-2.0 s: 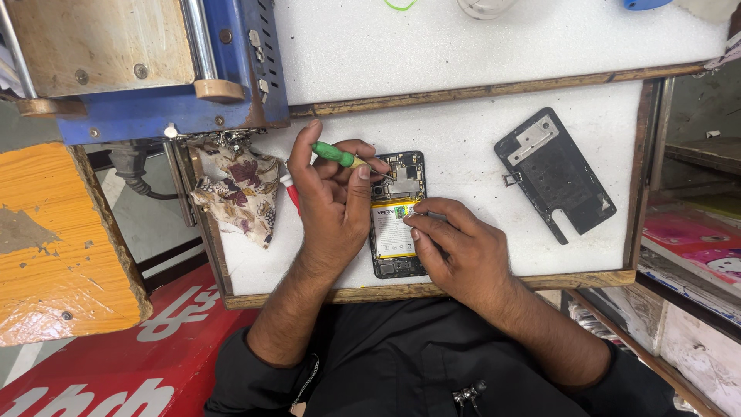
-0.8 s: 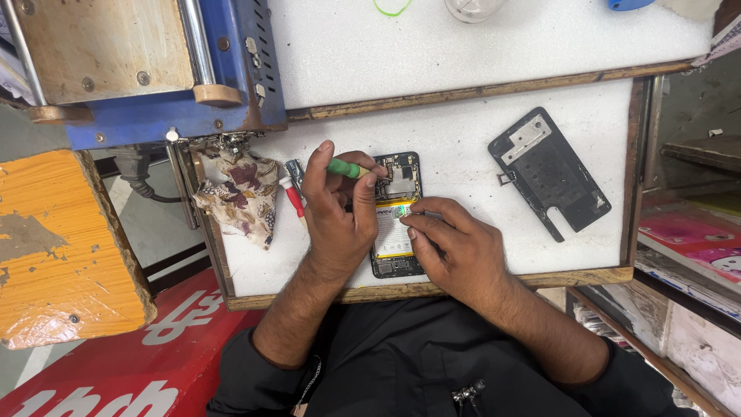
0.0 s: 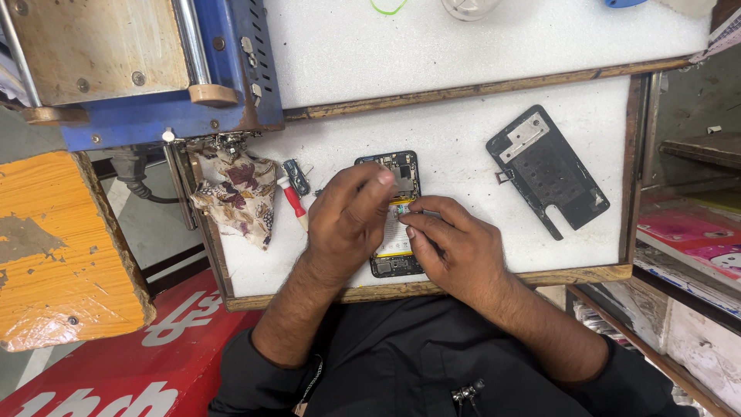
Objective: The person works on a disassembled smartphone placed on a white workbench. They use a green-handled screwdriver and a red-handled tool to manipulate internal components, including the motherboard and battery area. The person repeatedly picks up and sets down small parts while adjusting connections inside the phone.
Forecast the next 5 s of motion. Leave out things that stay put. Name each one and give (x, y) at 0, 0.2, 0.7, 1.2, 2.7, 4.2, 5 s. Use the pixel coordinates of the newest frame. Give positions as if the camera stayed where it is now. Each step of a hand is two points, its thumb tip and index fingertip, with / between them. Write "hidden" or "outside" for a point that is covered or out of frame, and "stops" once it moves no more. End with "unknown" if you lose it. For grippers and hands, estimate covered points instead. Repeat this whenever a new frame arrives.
left hand: (394, 188)/(389, 172) (386, 186)/(372, 168) (395, 191)/(407, 176) (397, 188)/(395, 175) (392, 194)/(406, 172) (405, 199)/(390, 173) (407, 199)/(400, 175)

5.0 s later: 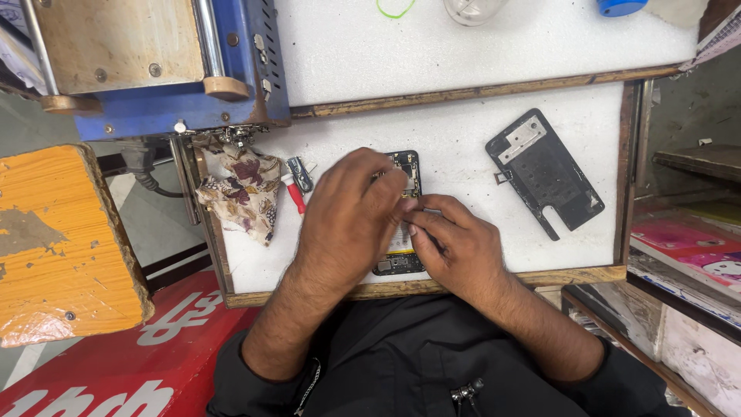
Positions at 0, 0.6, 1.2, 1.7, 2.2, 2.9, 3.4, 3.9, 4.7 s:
left hand: (406, 201)/(400, 176) (384, 195)/(395, 163) (397, 194)/(421, 176) (392, 195)/(413, 174) (397, 192)/(416, 178) (402, 203)/(405, 180) (397, 203)/(413, 183) (389, 198)/(419, 180) (385, 184)/(413, 160)
right hand: (414, 227)/(411, 212) (413, 228)/(408, 215) (415, 228)/(409, 215) (416, 229)/(409, 216) (415, 228)/(409, 215) (417, 227)/(412, 214) (417, 226)/(411, 211) (416, 222)/(411, 210) (413, 212)/(408, 201)

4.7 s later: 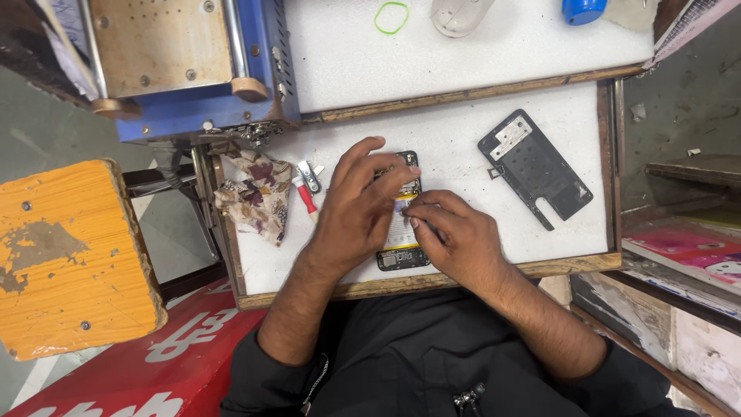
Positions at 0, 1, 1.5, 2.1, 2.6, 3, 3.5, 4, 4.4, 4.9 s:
small black motherboard cover: (336, 196) (336, 196) (352, 199) (404, 174) stops
left hand: (387, 194)/(413, 168) (344, 214)/(333, 181) (350, 226)/(351, 203) (395, 212)/(401, 173) (388, 215)/(402, 184) (396, 207)/(398, 177) (415, 211)/(405, 165) (415, 212)/(406, 166) (416, 215)/(407, 170) (419, 215)/(411, 173)
right hand: (415, 222)/(410, 212) (430, 212)/(420, 202) (430, 231)/(422, 222) (431, 241)/(423, 231) (432, 248)/(423, 238) (441, 226)/(433, 209) (441, 213)/(434, 191) (449, 211)/(435, 192) (455, 215)/(435, 194) (456, 214)/(441, 197)

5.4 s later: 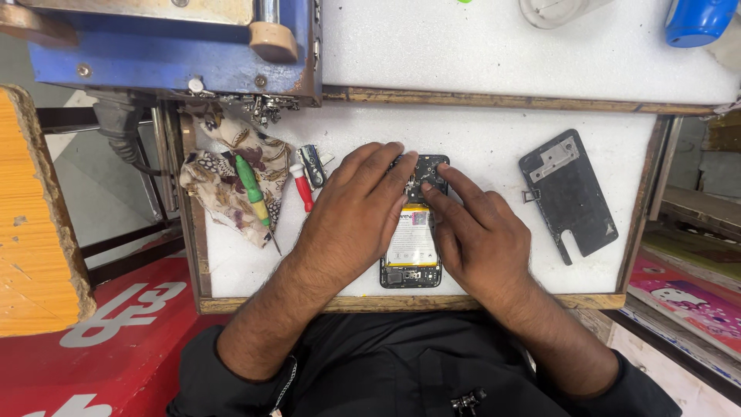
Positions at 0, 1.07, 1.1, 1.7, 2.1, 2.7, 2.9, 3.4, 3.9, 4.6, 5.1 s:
red-handled screwdriver: (306, 196) (306, 196) (306, 196) (306, 196) (306, 196) (306, 196) (306, 196) (298, 200) (292, 203) (395, 177) (396, 183)
small black motherboard cover: (425, 177) (427, 189) (427, 190) (423, 190) (423, 184) (430, 185) (430, 185) (444, 199) (475, 201) (450, 203) (444, 203)
left hand: (403, 199)/(411, 156) (417, 224)/(415, 171) (418, 223)/(415, 171) (397, 210)/(409, 170) (401, 203)/(409, 172) (404, 213)/(412, 193) (407, 212)/(414, 188) (346, 204)/(339, 181) (305, 214)/(266, 156) (394, 187)/(362, 169) (389, 189)/(366, 177)
right hand: (445, 216)/(428, 188) (437, 223)/(430, 195) (437, 223)/(430, 194) (444, 225)/(427, 197) (427, 206)/(429, 191) (431, 206)/(436, 191) (433, 209)/(442, 174) (457, 207)/(481, 188) (485, 188)/(489, 170) (457, 189)/(447, 176) (449, 191)/(437, 178)

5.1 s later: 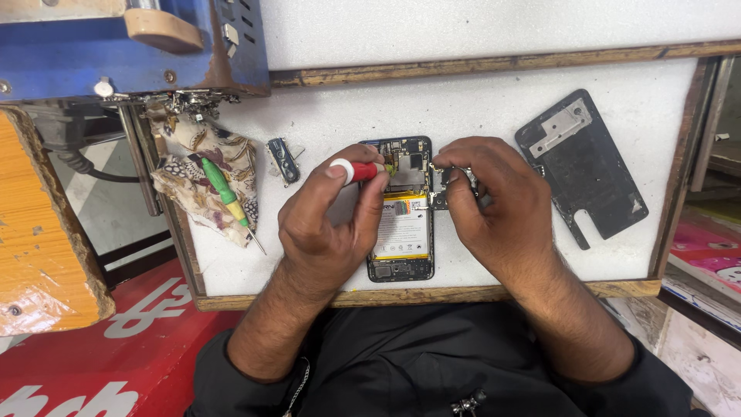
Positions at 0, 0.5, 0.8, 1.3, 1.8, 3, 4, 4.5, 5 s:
red-handled screwdriver: (362, 171) (382, 183) (374, 182) (390, 187) (407, 191) (414, 188) (350, 162) (322, 157) (266, 178)
left hand: (386, 175)/(347, 166) (407, 187)/(369, 189) (416, 185)/(374, 175) (413, 190)/(394, 177) (399, 186)/(388, 177) (411, 175)/(384, 174) (371, 163)/(323, 143) (344, 155)/(279, 136) (304, 186)/(268, 149)

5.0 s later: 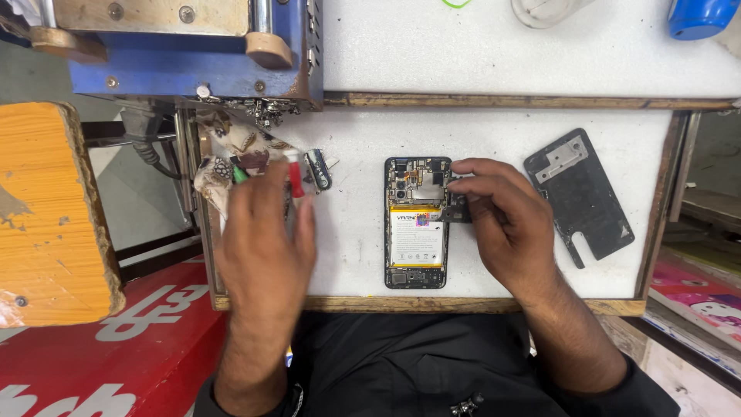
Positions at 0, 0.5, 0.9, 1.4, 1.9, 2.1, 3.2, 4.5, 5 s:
small black motherboard cover: (457, 205) (439, 232) (429, 205) (423, 192) (425, 183) (428, 172) (405, 132) (414, 155) (408, 152)
left hand: (317, 200)/(288, 163) (424, 275)/(432, 247) (404, 247)/(416, 222) (405, 226)/(415, 198) (407, 210)/(418, 176) (405, 194)/(421, 160) (386, 139)/(397, 120) (403, 187)/(403, 154) (398, 185)/(398, 152)
right hand: (472, 193)/(456, 185) (462, 220)/(438, 205) (461, 210)/(451, 189) (444, 209)/(440, 182) (443, 200)/(438, 175) (444, 178)/(437, 153) (416, 147)/(418, 130) outside outside

